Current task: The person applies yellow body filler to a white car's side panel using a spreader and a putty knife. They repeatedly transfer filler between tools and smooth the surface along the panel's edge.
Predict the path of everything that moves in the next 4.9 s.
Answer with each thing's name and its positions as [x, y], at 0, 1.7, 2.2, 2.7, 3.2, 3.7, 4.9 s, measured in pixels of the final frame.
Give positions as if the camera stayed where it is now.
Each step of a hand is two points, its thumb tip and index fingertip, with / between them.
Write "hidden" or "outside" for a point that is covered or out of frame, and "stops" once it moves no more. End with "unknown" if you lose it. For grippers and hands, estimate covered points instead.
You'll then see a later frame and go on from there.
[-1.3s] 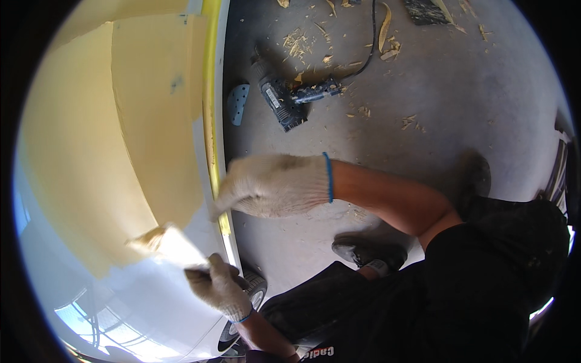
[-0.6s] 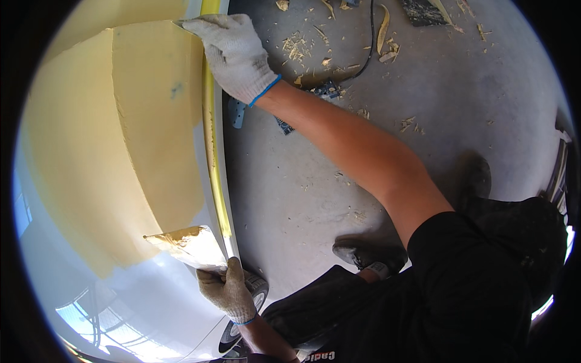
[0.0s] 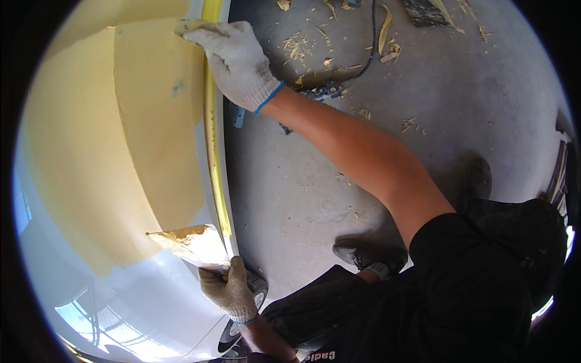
triangular putty knife: [198, 248] [203, 263] [308, 290] hidden hidden hidden hidden
rectangular filler spreader: [189, 28] [214, 144] [437, 221] hidden hidden hidden hidden
white car front door: [104, 195] [104, 195] [104, 195] [104, 195] [104, 195] [104, 195] [58, 282]
left hand: [235, 258]/[223, 257] [229, 265]/[221, 265] [333, 319]/[318, 309] unknown
right hand: [213, 49]/[191, 40] [239, 155]/[218, 149] [463, 182]/[452, 167] unknown

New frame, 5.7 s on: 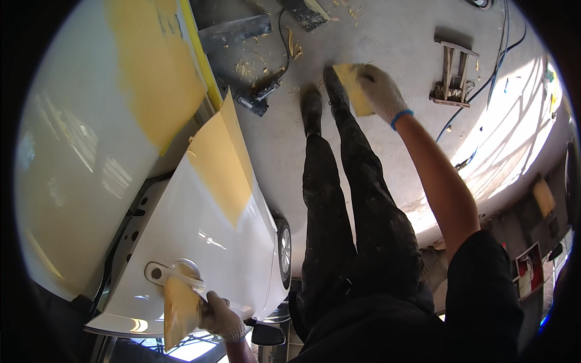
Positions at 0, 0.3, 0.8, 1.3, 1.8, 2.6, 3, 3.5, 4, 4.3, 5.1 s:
triangular putty knife: [182, 309] [232, 269] [278, 268] [272, 248] [322, 253] [303, 251] [336, 246] [447, 170] [315, 16] [338, 3] outside
rectangular filler spreader: [356, 89] [283, 212] [297, 216] [325, 246] [344, 201] [362, 276] [380, 305] [485, 131] [334, 25] [355, 16] hidden
small wooden folding stool: [454, 74] [454, 74] [454, 74] [454, 74] [454, 74] [454, 74] [454, 74] [454, 74] [454, 74] [458, 71] outside
white car front door: [204, 243] [190, 236] stops
left hand: [212, 291]/[210, 292] [268, 277]/[263, 277] [297, 282]/[289, 274] [309, 279]/[299, 278] [324, 283]/[316, 275] [328, 284]/[324, 287] [352, 288]/[351, 280] [441, 257]/[448, 244] [341, 41]/[342, 38] [356, 25]/[355, 24] outside
right hand: [361, 77]/[356, 74] [313, 211]/[292, 192] [314, 213]/[299, 206] [326, 225]/[311, 212] [352, 198]/[340, 185] [373, 264]/[366, 257] [395, 301]/[383, 284] [513, 188]/[488, 157] [447, 94]/[451, 94] [443, 82]/[449, 86] outside

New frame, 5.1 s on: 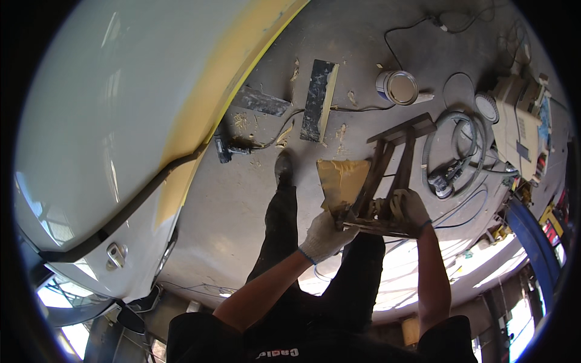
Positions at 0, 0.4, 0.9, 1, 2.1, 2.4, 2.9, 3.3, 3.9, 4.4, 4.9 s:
triangular putty knife: [341, 186] [339, 177] [320, 179] [316, 179] [288, 184] [290, 167] [267, 146] [302, 211] [311, 204] [310, 201] [308, 214]
rectangular filler spreader: hidden hidden hidden hidden [303, 183] [307, 168] [288, 145] [323, 210] [324, 211] [318, 224] [316, 238]
small wooden folding stool: [389, 180] [355, 182] [360, 200] [360, 199] [346, 204] [343, 204] [343, 204] hidden hidden hidden hidden
left hand: [354, 229]/[350, 222] [359, 211]/[350, 198] [331, 193]/[327, 194] [327, 194]/[323, 195] [309, 196]/[308, 200] [313, 181]/[310, 185] [289, 163]/[288, 166] [321, 222]/[318, 221] [319, 216]/[312, 214] [335, 218]/[334, 207] [328, 224]/[330, 219]
right hand: [398, 196]/[395, 193] [356, 190]/[352, 192] [370, 192]/[367, 199] [361, 204]/[365, 200] [343, 211]/[343, 207] [341, 186]/[338, 178] [331, 157]/[324, 146] [319, 210]/[310, 205] [327, 209]/[322, 196] [316, 222]/[313, 212] [312, 236]/[306, 227]

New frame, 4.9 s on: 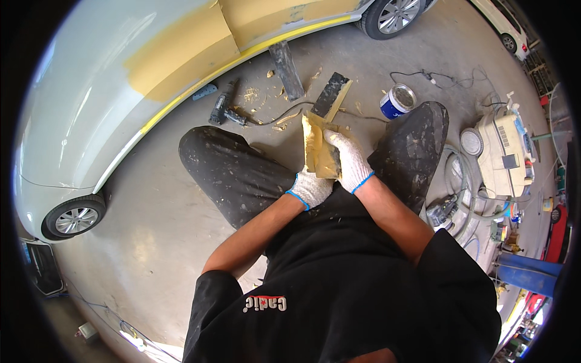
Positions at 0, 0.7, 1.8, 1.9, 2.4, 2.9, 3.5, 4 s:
triangular putty knife: [312, 145] [317, 165] [329, 152] [335, 161] [350, 149] [343, 155] [339, 155] [331, 151]
rectangular filler spreader: [327, 152] [348, 140] [352, 124] [354, 126] [367, 137] [363, 145] [362, 142] [355, 144]
left hand: [335, 172]/[339, 161] [327, 158]/[338, 151] [344, 132]/[349, 129] [344, 137]/[351, 133] [369, 152]/[361, 143] [355, 138]/[364, 136] [342, 141]/[355, 138] [351, 148]/[361, 143]
right hand: [328, 131]/[319, 126] [347, 128]/[344, 128] [352, 115]/[349, 117] [354, 115]/[350, 115] [366, 121]/[359, 118] [366, 132]/[360, 132] [361, 131]/[355, 130] [354, 128]/[344, 126]

